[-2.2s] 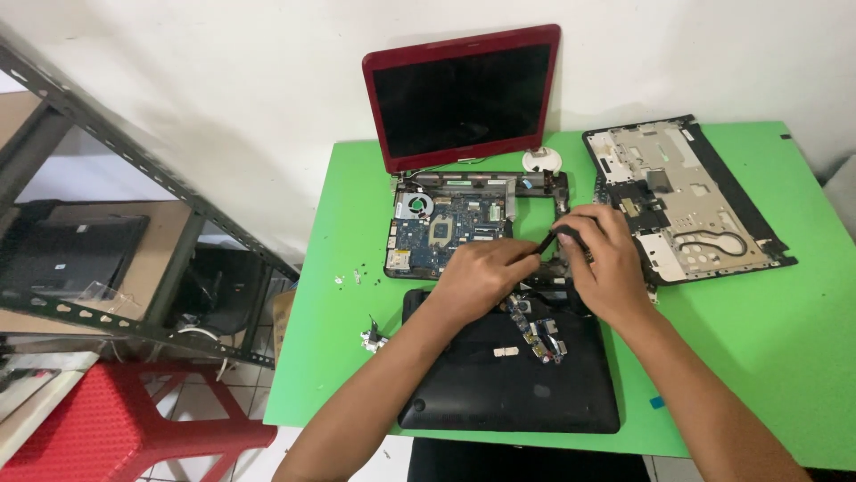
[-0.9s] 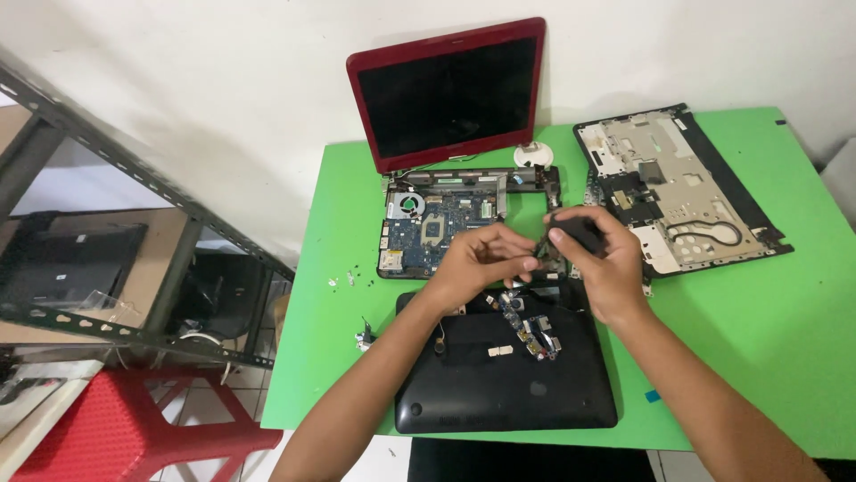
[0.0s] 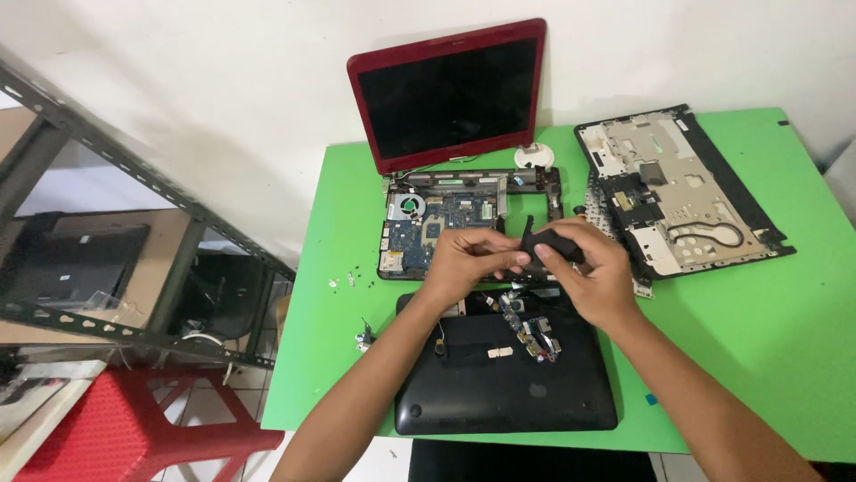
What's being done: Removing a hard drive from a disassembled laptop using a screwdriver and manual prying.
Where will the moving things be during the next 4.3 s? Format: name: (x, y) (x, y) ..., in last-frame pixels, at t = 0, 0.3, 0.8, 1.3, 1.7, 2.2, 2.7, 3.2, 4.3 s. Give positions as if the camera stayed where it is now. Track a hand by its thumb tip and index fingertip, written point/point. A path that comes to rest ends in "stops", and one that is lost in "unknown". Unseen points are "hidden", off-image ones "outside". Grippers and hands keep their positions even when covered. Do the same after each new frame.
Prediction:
left hand: (525, 261)/(521, 243) (526, 255)/(519, 236) (529, 253)/(525, 232) (533, 261)/(530, 244) (532, 263)/(528, 247) (526, 256)/(527, 231) (522, 251)/(524, 238) (520, 249)/(516, 242) (510, 240)/(512, 242)
right hand: (540, 243)/(540, 232) (541, 247)/(540, 235) (541, 239)/(538, 228) (553, 232)/(554, 222) (553, 231)/(556, 220) (542, 237)/(543, 228) (544, 235)/(542, 224) (542, 238)/(541, 228) (553, 237)/(549, 233)

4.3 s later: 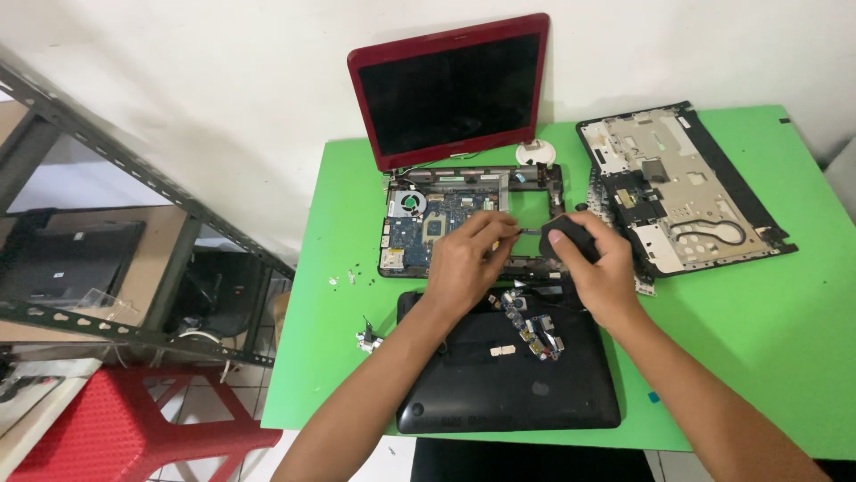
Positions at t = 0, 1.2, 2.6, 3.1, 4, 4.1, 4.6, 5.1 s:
small black block-shaped part: (568, 238) (580, 236) (580, 240) (558, 252) (566, 243) (577, 240) (585, 233) (571, 244)
left hand: (514, 237)/(516, 239) (527, 247)/(521, 252) (526, 247)/(526, 238) (531, 256)/(527, 247) (535, 258)/(528, 247) (534, 255)/(532, 243) (528, 244)/(530, 234) (522, 238)/(528, 233)
right hand: (557, 235)/(553, 231) (566, 225)/(566, 219) (565, 226)/(564, 219) (542, 242)/(539, 231) (546, 234)/(557, 225) (554, 229)/(563, 222) (565, 222)/(575, 215) (554, 232)/(558, 223)

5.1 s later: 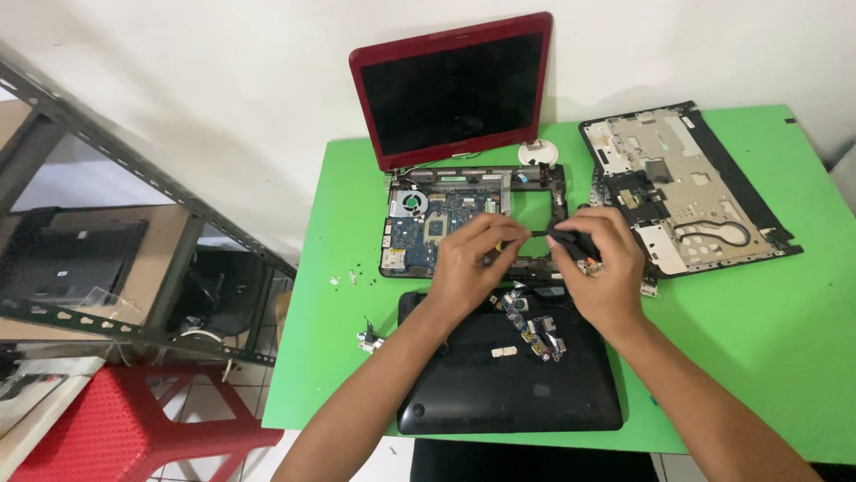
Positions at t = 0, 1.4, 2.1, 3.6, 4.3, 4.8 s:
small black block-shaped part: (574, 244) (561, 247) (557, 251) (588, 234) (583, 231) (568, 241)
thin black flat strip: (538, 233) (529, 243) (527, 248) (543, 234) stops
left hand: (523, 238)/(530, 233) (524, 251)/(530, 231) (522, 251)/(535, 235) (530, 246)/(531, 242) (532, 247)/(529, 241) (542, 256)/(524, 252)
right hand: (556, 232)/(560, 223) (543, 239)/(542, 228) (537, 244)/(538, 234) (583, 224)/(583, 217) (589, 224)/(581, 216) (566, 230)/(567, 221)

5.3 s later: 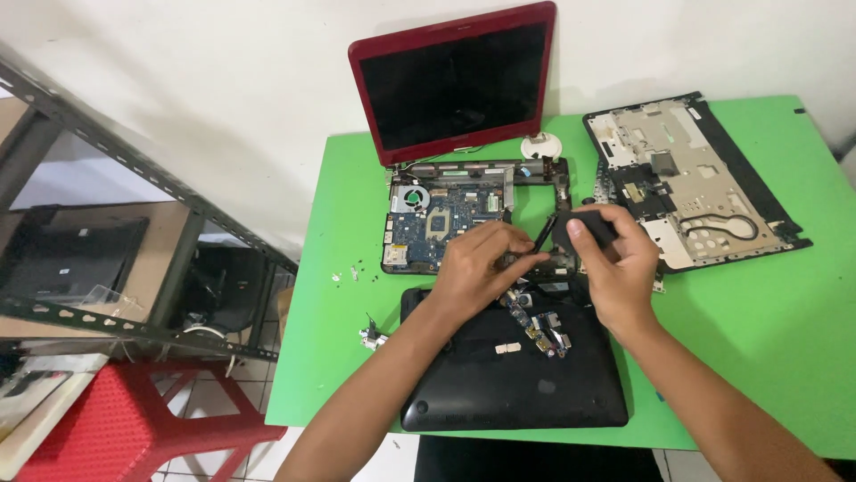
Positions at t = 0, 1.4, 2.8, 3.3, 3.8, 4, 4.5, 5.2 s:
small black block-shaped part: (584, 230) (571, 238) (584, 222) (595, 221) (581, 226) (562, 255) (562, 249) (576, 233)
right hand: (575, 225)/(578, 216) (555, 236)/(563, 219) (568, 223)/(583, 217) (579, 222)/(594, 215) (565, 224)/(582, 216) (540, 251)/(548, 242) (546, 243)/(554, 237) (561, 229)/(570, 220)

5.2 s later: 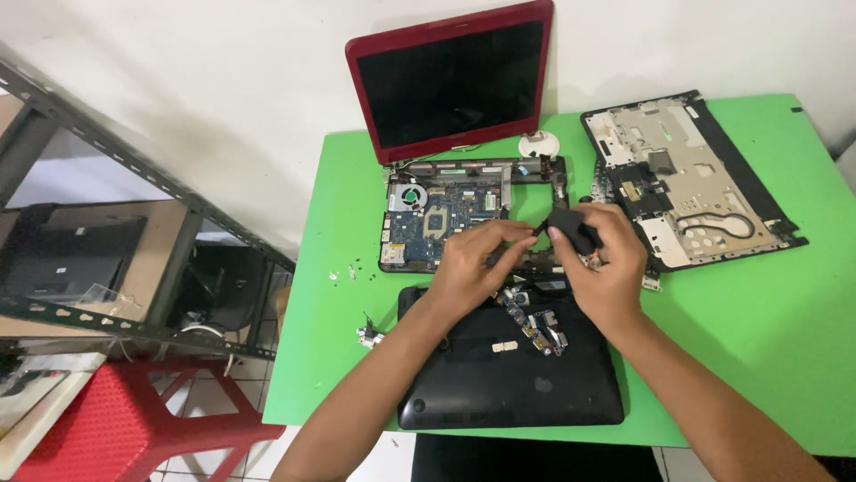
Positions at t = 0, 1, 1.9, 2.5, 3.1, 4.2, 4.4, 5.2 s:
small black block-shaped part: (572, 230) (577, 221) (558, 246) (579, 231) (577, 244) (647, 188) (650, 187) (610, 207)
thin black flat strip: (540, 229) (541, 230) (529, 235) (524, 218) (531, 226) (517, 210) stops
left hand: (530, 241)/(533, 239) (533, 244)/(531, 242) (535, 247)/(533, 246) (502, 224)/(506, 225) (516, 230)/(513, 237) (510, 232)/(509, 222) (512, 234)/(511, 224) (509, 236)/(512, 229)
right hand: (558, 227)/(566, 218) (561, 220)/(575, 219) (538, 240)/(554, 236) (569, 226)/(563, 214) (547, 233)/(546, 224) (629, 181)/(636, 162) (637, 176)/(655, 139) (594, 205)/(593, 196)

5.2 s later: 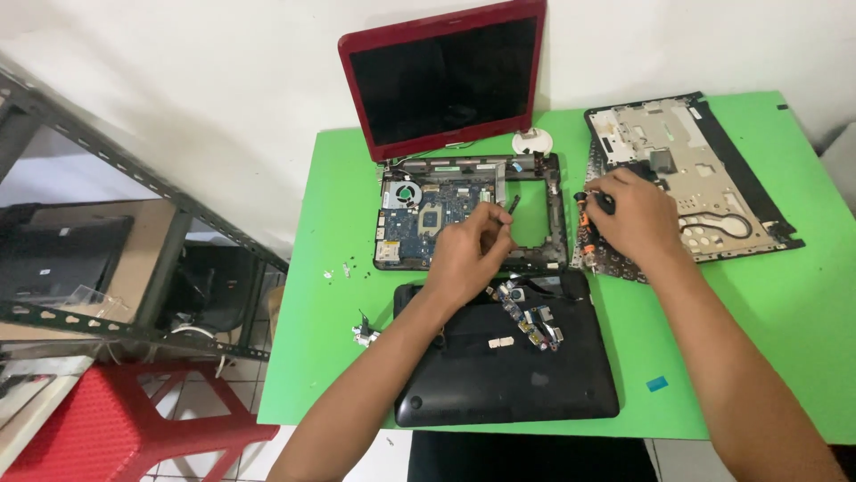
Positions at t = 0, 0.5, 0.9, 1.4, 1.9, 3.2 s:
small black block-shaped part: (603, 202) (620, 193) (622, 195) (627, 191) (616, 197) (645, 187)
left hand: (504, 230)/(507, 224) (505, 231)/(509, 225) (506, 233)/(511, 227) (507, 233)/(510, 228) (513, 238)/(512, 226) (519, 243)/(521, 237)
right hand: (588, 200)/(587, 192) (609, 195)/(615, 178) (608, 195)/(613, 189) (614, 193)/(619, 172) (602, 198)/(606, 184) (627, 168)/(621, 163)

